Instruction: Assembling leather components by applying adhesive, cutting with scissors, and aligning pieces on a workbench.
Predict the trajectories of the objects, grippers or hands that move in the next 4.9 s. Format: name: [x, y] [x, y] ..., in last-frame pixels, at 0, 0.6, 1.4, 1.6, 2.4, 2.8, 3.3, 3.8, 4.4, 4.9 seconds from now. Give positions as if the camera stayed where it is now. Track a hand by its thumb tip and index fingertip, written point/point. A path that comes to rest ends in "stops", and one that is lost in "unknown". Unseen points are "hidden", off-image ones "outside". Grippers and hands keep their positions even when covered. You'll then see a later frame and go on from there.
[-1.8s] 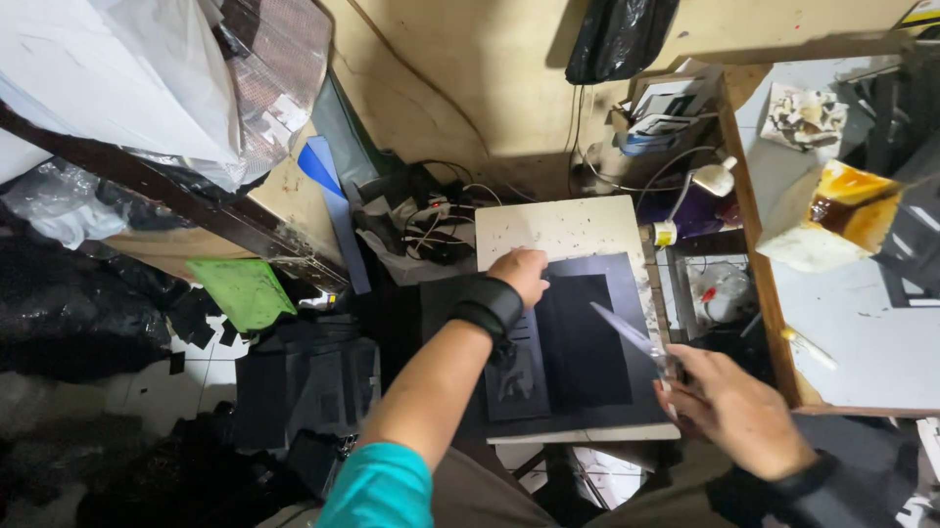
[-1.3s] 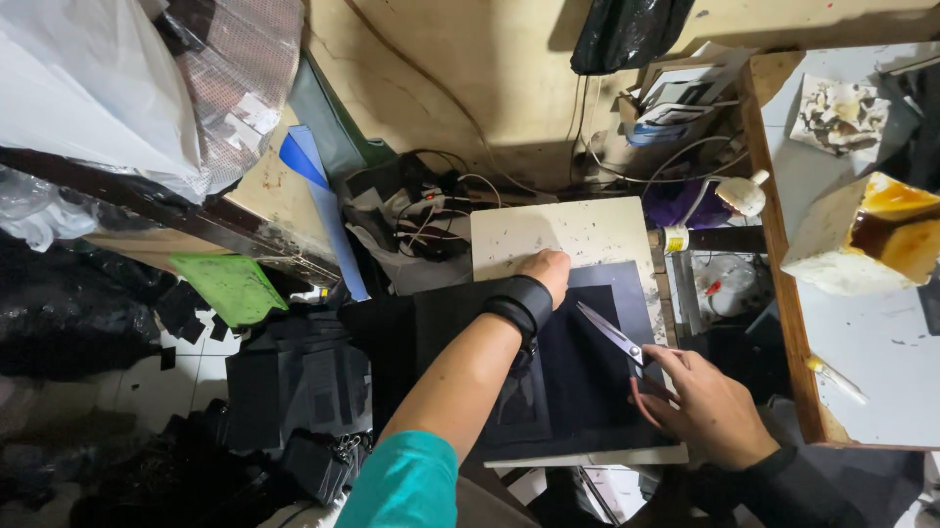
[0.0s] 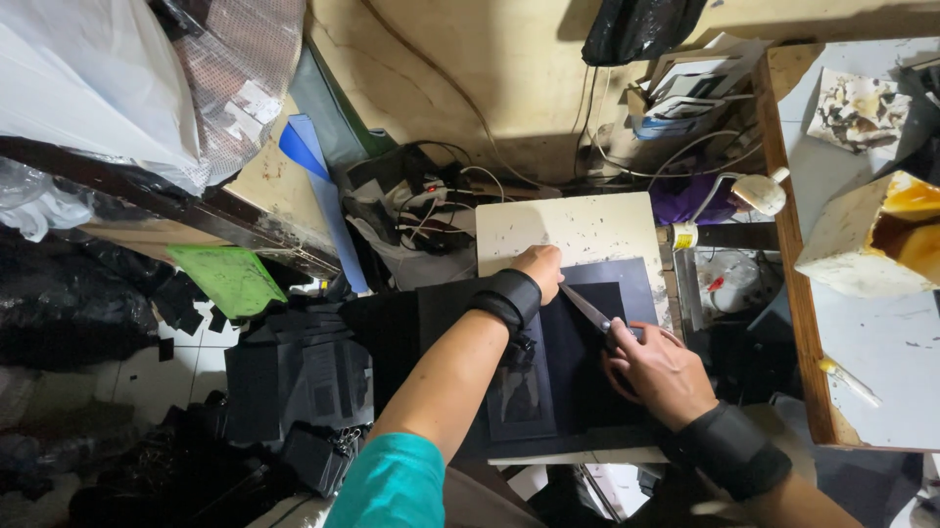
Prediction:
red-handled scissors: [613, 331] [670, 420] [672, 485] [672, 488] [670, 467] [667, 470] [649, 463] [671, 465] [676, 474] [670, 476]
left hand: [561, 278]/[553, 274] [544, 353]/[550, 353] [567, 396]/[571, 406] [575, 395]/[570, 401] [560, 411]/[576, 409] [570, 398]/[570, 400] [578, 399]/[570, 395] [562, 408]/[572, 416] [572, 409]/[574, 417] [574, 397]/[572, 404]
right hand: [615, 362]/[613, 321] [672, 449]/[669, 400] [670, 491]/[669, 451] [667, 491]/[665, 454] [675, 485]/[667, 434] [672, 488]/[667, 440] [662, 482]/[645, 434] [683, 488]/[670, 432] [683, 492]/[674, 439] [677, 493]/[670, 443]

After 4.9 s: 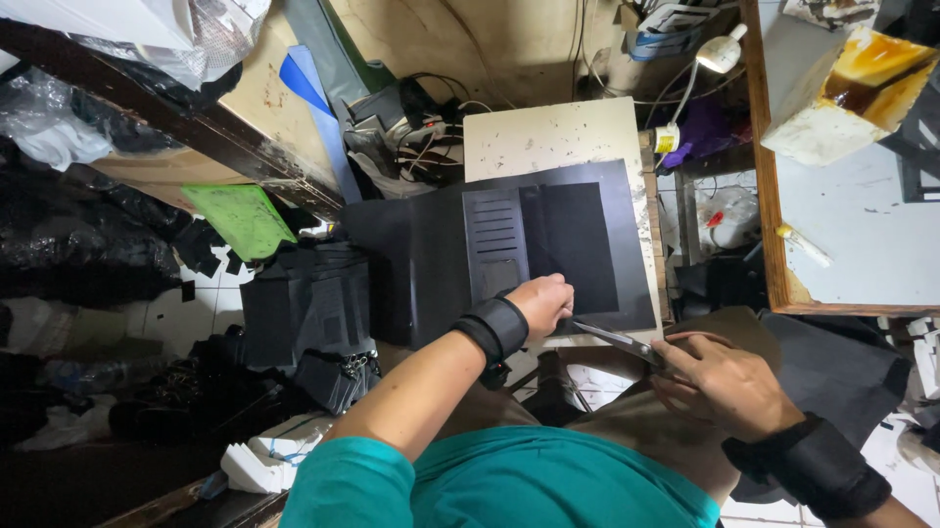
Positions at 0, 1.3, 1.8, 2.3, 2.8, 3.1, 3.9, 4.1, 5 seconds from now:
red-handled scissors: [643, 351] [891, 256] [890, 227] stops
small white glue brush: [803, 245] [803, 245] [803, 245] [803, 245] [794, 250] [809, 237] [889, 72] [870, 80] [800, 161]
left hand: [566, 309]/[564, 316] [412, 238]/[365, 202] [403, 253]/[342, 232] [498, 261]/[509, 237] [521, 290]/[532, 274] [516, 298]/[517, 283] [550, 288]/[585, 268] [562, 276]/[589, 268] [561, 279]/[548, 258]
right hand: [658, 386]/[654, 342] [875, 297]/[915, 253] [867, 277]/[893, 249] [640, 268]/[638, 250] [798, 263]/[812, 258] [799, 277]/[812, 262] [852, 96]/[849, 87] [840, 102]/[832, 86] [818, 179]/[788, 159]

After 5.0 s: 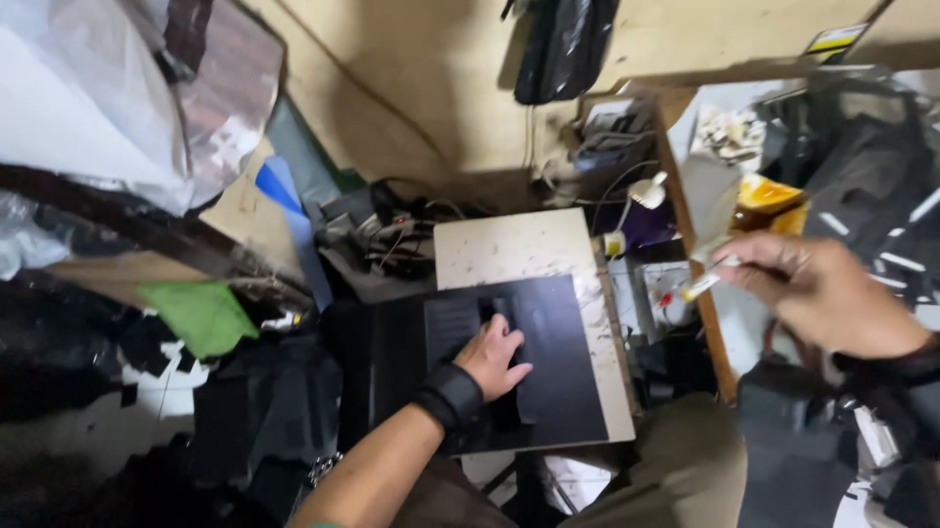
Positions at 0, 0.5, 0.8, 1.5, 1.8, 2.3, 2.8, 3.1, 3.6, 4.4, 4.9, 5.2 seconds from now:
small white glue brush: [708, 279] [560, 291] [552, 286] [553, 300] [554, 329] [561, 382] [565, 414] [575, 424] [683, 338] [732, 313] [724, 320] [724, 316]
left hand: [529, 368]/[516, 348] [524, 377]/[522, 339] [524, 380]/[523, 338] [523, 384]/[522, 342] [522, 383]/[522, 342] [522, 382]/[522, 338] [521, 379]/[521, 335] [527, 377]/[522, 327] [540, 378]/[541, 322] [553, 395]/[549, 326] [552, 393]/[539, 325] [412, 328]/[369, 291]
right hand: [730, 284]/[705, 266] [568, 294]/[560, 286] [562, 291]/[555, 286] [560, 305]/[559, 299] [563, 332]/[560, 325] [581, 389]/[569, 386] [583, 427]/[575, 422] [594, 426]/[587, 424] [701, 346]/[690, 334] [740, 326]/[737, 315] [738, 323]/[740, 315] [743, 324]/[745, 307]

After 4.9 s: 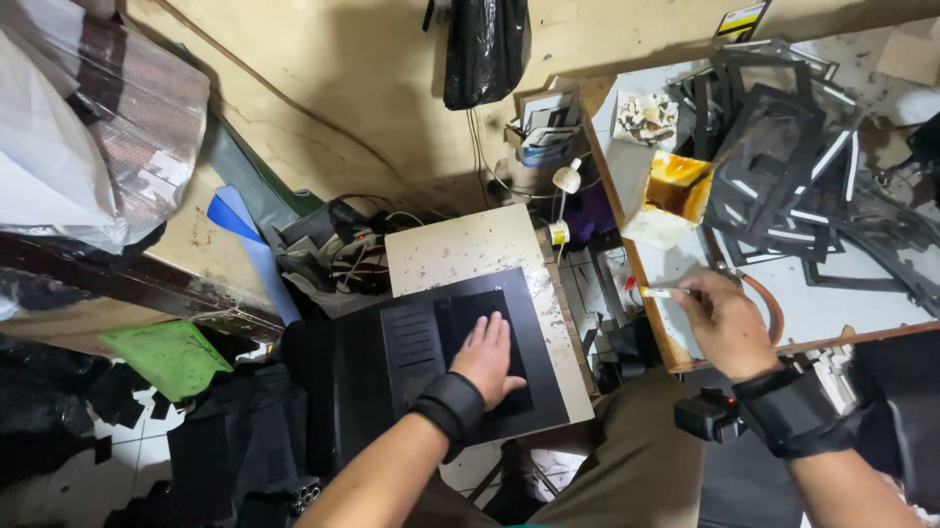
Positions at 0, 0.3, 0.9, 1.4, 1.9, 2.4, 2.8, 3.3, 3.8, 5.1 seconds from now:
black leather cover with card slots: [426, 364] [426, 364] [431, 371] [434, 371] [439, 337] [471, 318] [466, 327] [465, 327] [471, 328] [474, 315]
left hand: [522, 384]/[502, 320] [378, 338]/[331, 307] [338, 370]/[304, 378] [335, 355]/[320, 329] [370, 269]/[368, 243] [456, 325]/[448, 319] [441, 369]/[442, 380] [397, 334]/[387, 339] [393, 304]/[393, 304] [499, 411]/[506, 372]
right hand: [680, 295]/[682, 287] [686, 295]/[687, 279] [601, 332]/[600, 311] [546, 334]/[549, 312] [562, 385]/[566, 375] [555, 439]/[560, 428] [551, 439]/[555, 430] [557, 435]/[560, 428] [550, 436]/[549, 424] [735, 232]/[747, 205]

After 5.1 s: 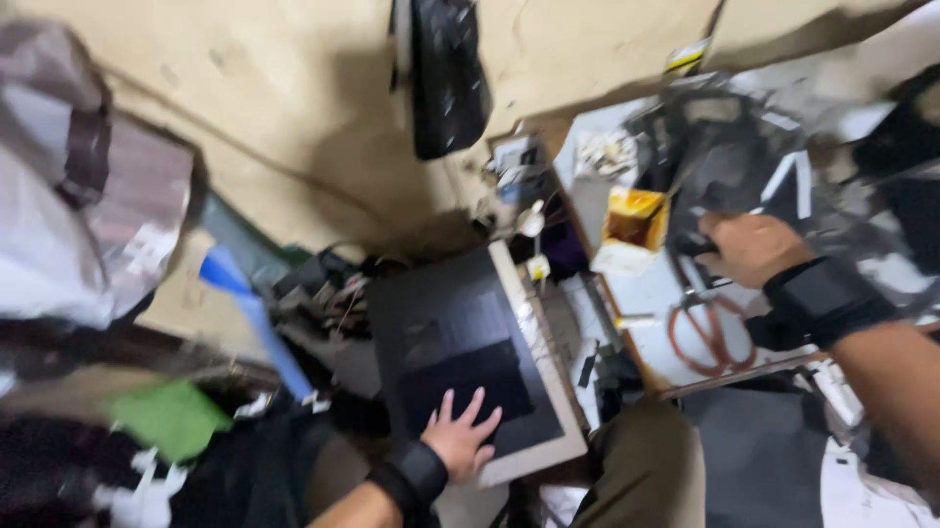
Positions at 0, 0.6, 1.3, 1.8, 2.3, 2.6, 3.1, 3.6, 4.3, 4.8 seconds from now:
clear plastic window with black border: [727, 169] [727, 169] [620, 245] [517, 318] [451, 356] [392, 401] [414, 433] [381, 424] [379, 445] [390, 461]
left hand: [493, 455]/[499, 415] [471, 425]/[466, 390] [502, 434]/[508, 399] [464, 421]/[458, 361] [387, 398]/[379, 373] [357, 399]/[365, 381] [359, 412]/[363, 402] [348, 409]/[356, 407] [324, 419]/[334, 416] [382, 421]/[387, 416]
right hand: [703, 263]/[711, 237] [730, 267]/[742, 261] unknown

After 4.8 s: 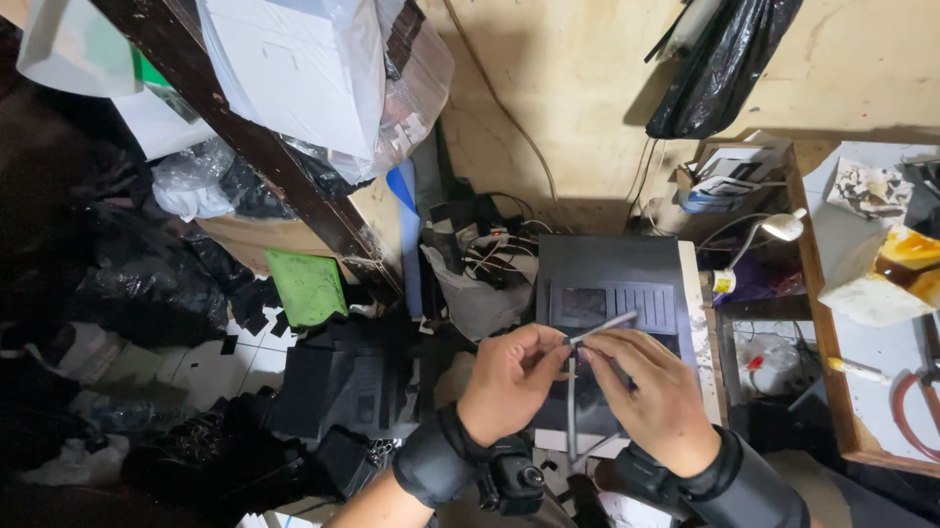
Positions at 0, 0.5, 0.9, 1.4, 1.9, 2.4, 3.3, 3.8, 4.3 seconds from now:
clear plastic window with black border: [590, 384] [581, 392] [577, 394] [578, 392] [532, 300] [565, 303] [603, 356] [597, 387] [592, 390]
left hand: [567, 351]/[570, 349] [571, 345]/[575, 347] [568, 345]/[572, 350] [572, 342]/[574, 352] [498, 283]/[497, 284] [485, 315]/[473, 297] [580, 332]/[582, 329] [599, 343]/[606, 339] [604, 345]/[609, 344]
right hand: [589, 365]/[584, 343] [581, 358]/[579, 337] [579, 355]/[577, 337] [586, 351]/[585, 344] [619, 388]/[632, 419] [630, 343]/[647, 321] [626, 344]/[627, 330] [616, 354]/[612, 339] [618, 354]/[613, 343]

